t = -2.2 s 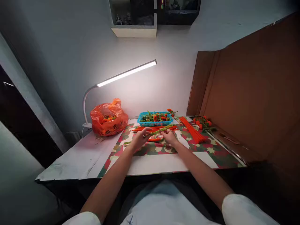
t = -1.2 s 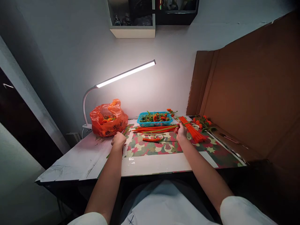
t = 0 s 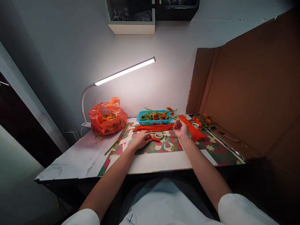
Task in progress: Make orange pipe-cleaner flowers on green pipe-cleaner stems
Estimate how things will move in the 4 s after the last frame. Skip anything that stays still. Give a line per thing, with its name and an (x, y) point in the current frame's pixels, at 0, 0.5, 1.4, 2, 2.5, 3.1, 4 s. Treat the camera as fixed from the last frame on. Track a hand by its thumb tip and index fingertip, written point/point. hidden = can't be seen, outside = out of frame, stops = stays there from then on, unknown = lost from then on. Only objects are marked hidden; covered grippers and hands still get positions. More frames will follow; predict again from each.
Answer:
green pipe-cleaner stem: (163, 114) (171, 107) (175, 120) (177, 121) (177, 120) (171, 123) (163, 129)
coiled orange pipe cleaner: (153, 138) (147, 129) (147, 133) (146, 136) (147, 136) stops
left hand: (152, 139)/(151, 139) (147, 129)/(148, 128) (151, 133)/(151, 136) (152, 134)/(151, 137) (152, 134)/(150, 138) stops
right hand: (179, 119)/(177, 119) (177, 117)/(177, 114) (169, 121)/(172, 120) (167, 122)/(169, 122) (166, 123)/(168, 123) (161, 127)/(163, 126) (163, 125)/(162, 125)

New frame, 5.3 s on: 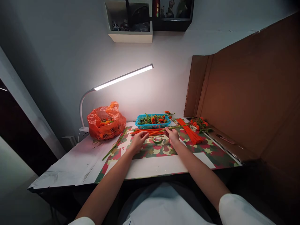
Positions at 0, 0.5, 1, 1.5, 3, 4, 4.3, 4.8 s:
green pipe-cleaner stem: (156, 133) (151, 135) (149, 148) (150, 149) (149, 150) (150, 135) (150, 145) (154, 148)
coiled orange pipe cleaner: (143, 136) (140, 134) (138, 136) (136, 139) (137, 139) (144, 136) (146, 146) (148, 149)
left hand: (148, 134)/(148, 134) (133, 127)/(134, 126) unknown
right hand: (165, 126)/(164, 126) (154, 134)/(154, 134) (145, 146)/(144, 148) (143, 147)/(146, 144) (142, 149)/(145, 150) (154, 131)/(154, 133) (152, 135)/(152, 134) (156, 130)/(155, 134)

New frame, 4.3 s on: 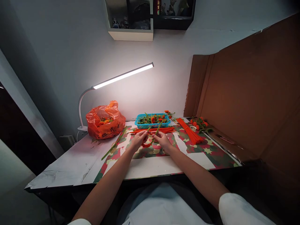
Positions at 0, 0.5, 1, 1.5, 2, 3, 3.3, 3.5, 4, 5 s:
green pipe-cleaner stem: (150, 144) (153, 148) (152, 144) (151, 136) (154, 139) (155, 142) (155, 144) (155, 145) (155, 143) (153, 140)
coiled orange pipe cleaner: (146, 146) (148, 149) (146, 141) (141, 133) (147, 139) (148, 142) (148, 143) (148, 145) (147, 141) (145, 139)
left hand: (147, 131)/(149, 131) (154, 138)/(154, 137) (150, 134)/(148, 131) (141, 129)/(140, 127) (148, 138)/(151, 135) (147, 136)/(152, 135) (150, 136)/(152, 136) (152, 138)/(152, 137) (148, 135)/(150, 134) (148, 132)/(148, 133)
right hand: (151, 134)/(152, 134) (156, 130)/(154, 134) (157, 129)/(158, 130) (156, 129)/(155, 133) (163, 126)/(161, 125) (162, 136)/(156, 134) (161, 136)/(155, 135) (160, 137)/(153, 136) (159, 134)/(157, 135) (157, 133)/(156, 134)

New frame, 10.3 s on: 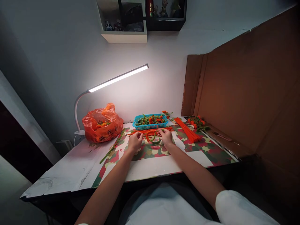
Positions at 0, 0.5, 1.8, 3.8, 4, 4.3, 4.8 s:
green pipe-cleaner stem: (154, 136) (156, 132) (149, 140) (151, 140) (152, 136) stops
coiled orange pipe cleaner: (148, 134) (152, 131) (148, 147) (149, 145) (149, 143) (148, 143) (151, 145)
left hand: (144, 134)/(143, 132) (143, 133)/(142, 131) (152, 137)/(153, 143) (151, 137)/(154, 139) (151, 137)/(154, 138) (151, 136)/(153, 138) (154, 140)/(152, 143)
right hand: (158, 127)/(158, 131) (160, 126)/(159, 129) (151, 132)/(151, 135) (153, 130)/(152, 132) (154, 129)/(155, 135) (153, 130)/(156, 136) (154, 131)/(153, 132)

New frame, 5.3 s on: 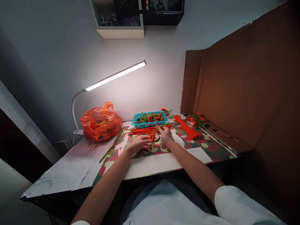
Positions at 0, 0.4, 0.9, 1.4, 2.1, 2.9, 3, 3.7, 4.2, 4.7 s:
green pipe-cleaner stem: (154, 131) (152, 132) (154, 132) (154, 133) (152, 131) (148, 131) stops
coiled orange pipe cleaner: (152, 137) (149, 135) (153, 133) (154, 134) (151, 140) (149, 139) (149, 140) (150, 140) (150, 142) (148, 142)
left hand: (153, 140)/(152, 139) (152, 140)/(151, 139) (152, 137)/(152, 141) (154, 140)/(152, 144) (151, 136)/(151, 138) (150, 137)/(150, 139) (150, 137)/(150, 139) (149, 136)/(150, 138) (150, 138)/(150, 140) (149, 135)/(149, 138)
right hand: (155, 125)/(156, 130) (150, 132)/(151, 132) (155, 127)/(154, 126) (154, 126)/(153, 130) (149, 133)/(149, 135) (150, 137)/(147, 137) (150, 137)/(147, 138) (150, 137)/(147, 137) (148, 138)/(147, 140) (147, 141)/(149, 140)

